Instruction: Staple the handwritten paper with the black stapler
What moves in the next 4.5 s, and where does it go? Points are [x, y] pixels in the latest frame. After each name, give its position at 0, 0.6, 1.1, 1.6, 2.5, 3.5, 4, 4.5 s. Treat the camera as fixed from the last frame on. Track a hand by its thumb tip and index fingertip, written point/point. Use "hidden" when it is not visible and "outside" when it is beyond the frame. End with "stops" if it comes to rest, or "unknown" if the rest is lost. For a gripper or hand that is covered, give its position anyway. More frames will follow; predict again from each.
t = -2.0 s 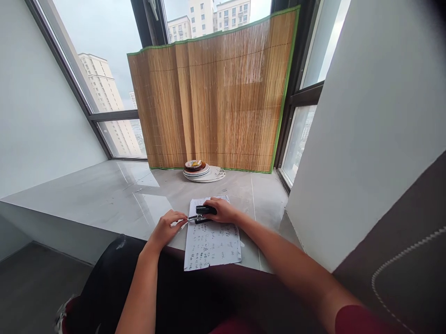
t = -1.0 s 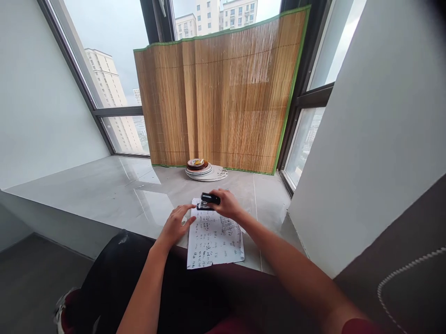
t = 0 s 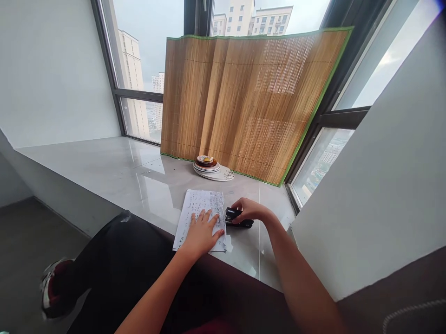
black stapler: [238, 217] [232, 220] [217, 219] [213, 220] [213, 220] [220, 218] [231, 206] [198, 205]
left hand: [221, 230]/[218, 216] [225, 244]/[231, 231] [223, 247]/[225, 227] [228, 249]/[227, 226] [228, 249]/[228, 227] [227, 249]/[228, 228] [226, 252]/[227, 228] [212, 226]/[215, 229]
right hand: [235, 222]/[234, 219] [232, 223]/[233, 219] [215, 201]/[223, 217] [218, 205]/[221, 216] [219, 210]/[221, 214] [216, 210]/[218, 215] [239, 206]/[237, 203] [210, 209]/[211, 205]

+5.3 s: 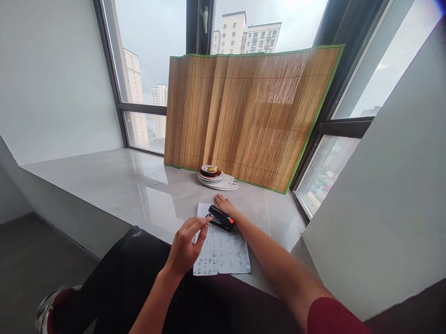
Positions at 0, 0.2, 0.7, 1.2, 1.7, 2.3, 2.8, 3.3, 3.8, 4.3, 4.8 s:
black stapler: [221, 219] [221, 219] [221, 219] [221, 219] [223, 206] [216, 201] [218, 204] [219, 205] [220, 196] stops
left hand: [207, 227]/[215, 218] [202, 226]/[210, 221] [198, 208]/[202, 211] [201, 223]/[204, 216] [202, 232]/[206, 212] [200, 224]/[204, 211] [202, 222]/[202, 211] [193, 196]/[195, 205] [195, 195]/[200, 197] [196, 199]/[202, 197] [197, 200]/[200, 196]
right hand: [215, 205]/[214, 198] [198, 201]/[199, 193] [220, 208]/[220, 199] [220, 202]/[220, 196] [221, 223]/[220, 214] [225, 204]/[220, 204] [230, 209]/[222, 202] [226, 206]/[219, 200] [223, 208]/[216, 204] [221, 212]/[213, 210] [225, 205]/[219, 201]

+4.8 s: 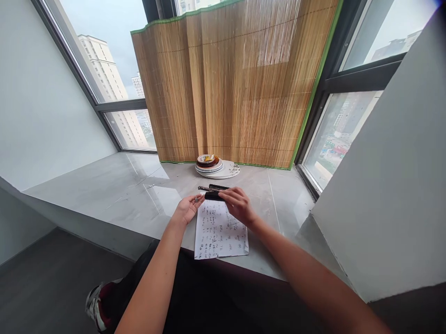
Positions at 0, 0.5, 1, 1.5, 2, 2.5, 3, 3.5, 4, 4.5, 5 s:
black stapler: [216, 193] [222, 206] [220, 205] [226, 209] [226, 209] [225, 207] [226, 199] [225, 200] [224, 200] [224, 201] [228, 200]
left hand: [196, 197]/[199, 192] [202, 187]/[202, 186] [222, 207]/[221, 196] [197, 188]/[199, 184] [197, 194]/[197, 191] [201, 187]/[203, 187] [207, 193]/[211, 192] [212, 203]/[212, 200] [212, 203]/[212, 201] [209, 205]/[213, 202] [211, 201]/[211, 200]
right hand: [225, 199]/[218, 196] [226, 210]/[225, 202] [215, 209]/[213, 207] [246, 191]/[246, 193] [247, 188]/[244, 190] [225, 205]/[222, 196] [227, 201]/[222, 192] [226, 202]/[221, 194] [226, 202]/[221, 194] [226, 201]/[221, 194] [231, 197]/[226, 192]

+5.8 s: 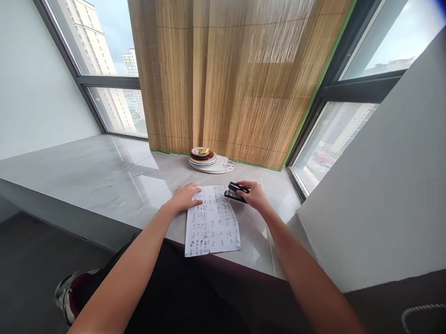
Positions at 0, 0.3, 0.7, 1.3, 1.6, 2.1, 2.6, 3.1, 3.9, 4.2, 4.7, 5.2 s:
black stapler: [236, 192] [250, 210] [250, 213] [249, 216] [248, 215] [242, 217] [237, 217] [232, 216] [230, 218] [228, 219] [247, 199] [204, 201]
left hand: [202, 202]/[203, 192] [223, 224]/[229, 207] [227, 231]/[234, 211] [226, 232]/[233, 214] [231, 230]/[233, 215] [239, 234]/[236, 206] [234, 233]/[233, 207] [235, 232]/[233, 211] [224, 233]/[229, 205] [222, 234]/[228, 205] [215, 209]/[219, 195] [190, 188]/[197, 187]
right hand: [238, 192]/[234, 185] [251, 208]/[246, 200] [249, 211]/[243, 203] [247, 219]/[241, 206] [247, 219]/[240, 206] [240, 223]/[234, 208] [237, 219]/[229, 208] [235, 219]/[227, 209] [235, 219]/[225, 213] [235, 220]/[224, 216] [249, 202]/[247, 190] [209, 207]/[207, 198]

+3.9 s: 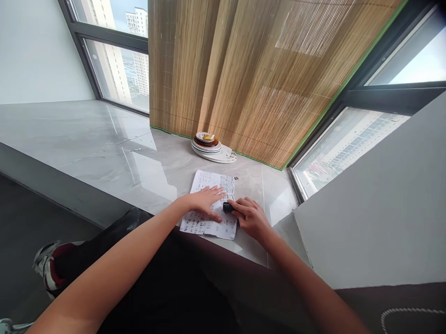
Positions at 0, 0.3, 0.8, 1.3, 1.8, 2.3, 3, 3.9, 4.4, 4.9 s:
black stapler: [230, 208] [229, 208] [251, 191] [206, 187] [211, 189] [211, 189] [211, 189] [229, 179] [222, 186] [221, 186]
left hand: [221, 222]/[228, 195] [219, 222]/[227, 195] [215, 197]/[221, 184] [191, 172]/[199, 173] [187, 171]/[196, 170] [184, 168]/[192, 166] [195, 177]/[203, 179] [199, 206]/[203, 186] [201, 203]/[202, 186] [201, 202]/[203, 186]
right hand: [234, 210]/[226, 202] [234, 211]/[224, 205] [251, 195]/[252, 183] [209, 194]/[208, 185] [246, 183]/[243, 183] [207, 176]/[206, 170] [218, 176]/[215, 171] [232, 184]/[231, 176] [229, 186]/[225, 179] [234, 185]/[230, 182]

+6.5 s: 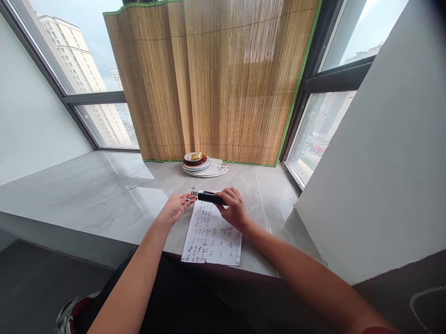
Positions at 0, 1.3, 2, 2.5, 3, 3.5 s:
black stapler: [210, 198] [217, 206] stops
small metal staple piece: [193, 188] hidden [233, 187] stops
right hand: [217, 202]/[214, 199] [238, 192]/[237, 194] stops

